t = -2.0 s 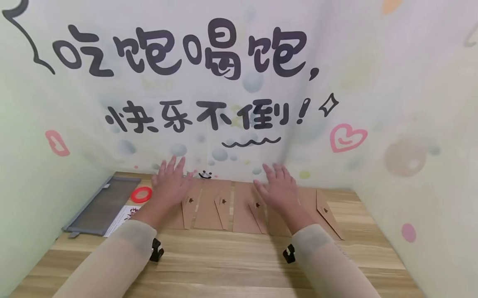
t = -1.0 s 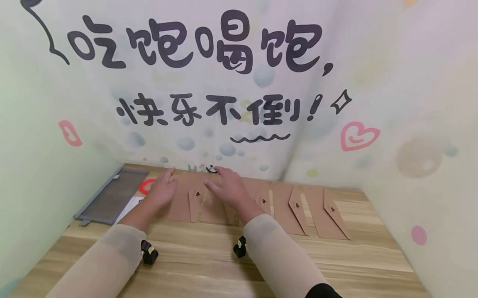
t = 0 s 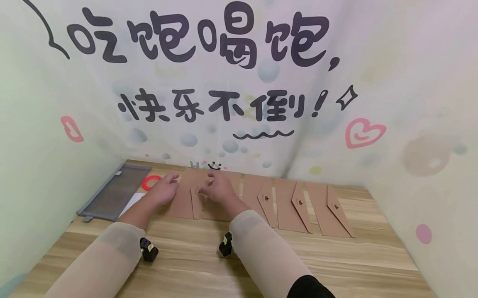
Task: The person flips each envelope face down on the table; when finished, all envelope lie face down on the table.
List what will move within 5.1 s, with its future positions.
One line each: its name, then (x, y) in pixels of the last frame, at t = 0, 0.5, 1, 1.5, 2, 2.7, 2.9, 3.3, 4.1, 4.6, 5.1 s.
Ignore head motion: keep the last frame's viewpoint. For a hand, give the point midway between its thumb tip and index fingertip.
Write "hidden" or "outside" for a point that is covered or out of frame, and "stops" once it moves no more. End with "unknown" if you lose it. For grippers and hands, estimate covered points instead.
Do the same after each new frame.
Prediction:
left hand: (178, 177) (176, 179) (177, 179) (176, 178) (177, 180) (191, 180) (193, 178) (195, 175) (184, 173) (174, 183) (172, 188)
right hand: (203, 180) (202, 183) (204, 183) (204, 182) (202, 177) (195, 175) (194, 173) (192, 170) (185, 178) (186, 185) (188, 192)

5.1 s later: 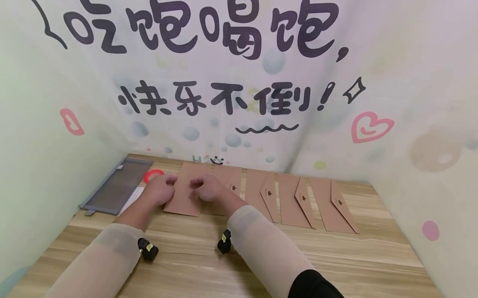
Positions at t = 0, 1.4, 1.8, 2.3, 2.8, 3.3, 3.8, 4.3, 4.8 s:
left hand: (174, 183) (210, 180) (215, 181) (212, 182) (213, 184) (218, 189) (228, 186) (233, 182) (230, 179)
right hand: (190, 187) (230, 182) (238, 184) (238, 186) (238, 185) (238, 182) (234, 178) (231, 175) (228, 176)

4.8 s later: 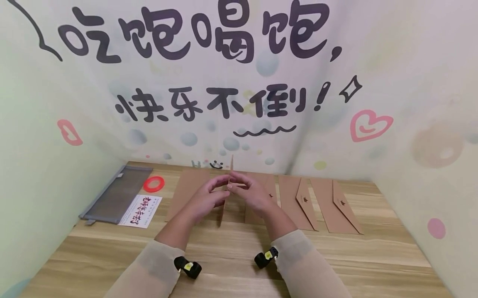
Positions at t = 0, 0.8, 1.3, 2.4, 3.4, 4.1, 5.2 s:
brown paper envelope: (255, 213) (255, 213) (255, 213) (255, 213) (255, 213) (255, 213) (265, 197)
left hand: (229, 183) (219, 181) (211, 182) (217, 183) (252, 187) (250, 191) (251, 196)
right hand: (227, 180) (229, 187) (233, 187) (242, 181) (277, 189) (275, 194) (277, 190)

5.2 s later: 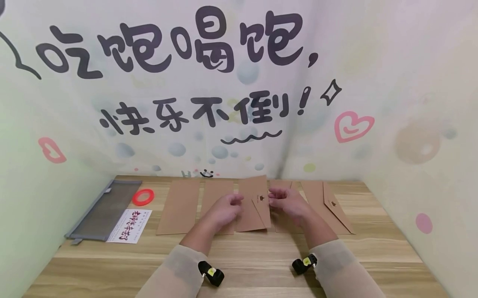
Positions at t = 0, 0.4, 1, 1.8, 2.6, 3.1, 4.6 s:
left hand: (243, 203) (250, 205) (256, 198) (255, 193) (243, 193) (238, 200) (267, 201)
right hand: (268, 195) (264, 193) (259, 189) (253, 193) (259, 199) (261, 200) (298, 196)

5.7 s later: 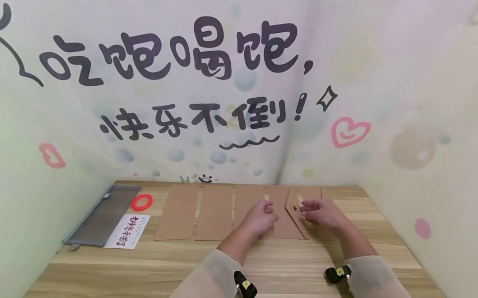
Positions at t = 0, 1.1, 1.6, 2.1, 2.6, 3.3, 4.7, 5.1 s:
left hand: (275, 209) (279, 213) (287, 212) (294, 208) (294, 204) (281, 201) (274, 209) (293, 214)
right hand: (301, 209) (302, 203) (298, 199) (294, 196) (290, 196) (286, 206) (300, 206) (316, 198)

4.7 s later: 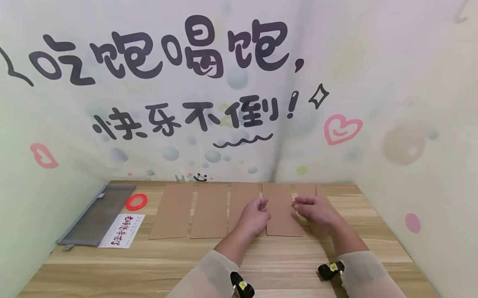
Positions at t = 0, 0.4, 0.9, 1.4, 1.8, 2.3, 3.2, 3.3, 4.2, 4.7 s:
brown paper envelope: (314, 195) (314, 195) (314, 195) (314, 195) (314, 195) (314, 195) (325, 207) (325, 206) (327, 204) (331, 207)
left hand: (268, 206) (286, 211) (301, 209) (311, 208) (311, 210) (312, 212) (312, 215) (312, 216) (328, 209) (326, 207)
right hand: (294, 203) (310, 194) (323, 194) (335, 200) (333, 202) (333, 204) (332, 200) (331, 199) (321, 195) (321, 197)

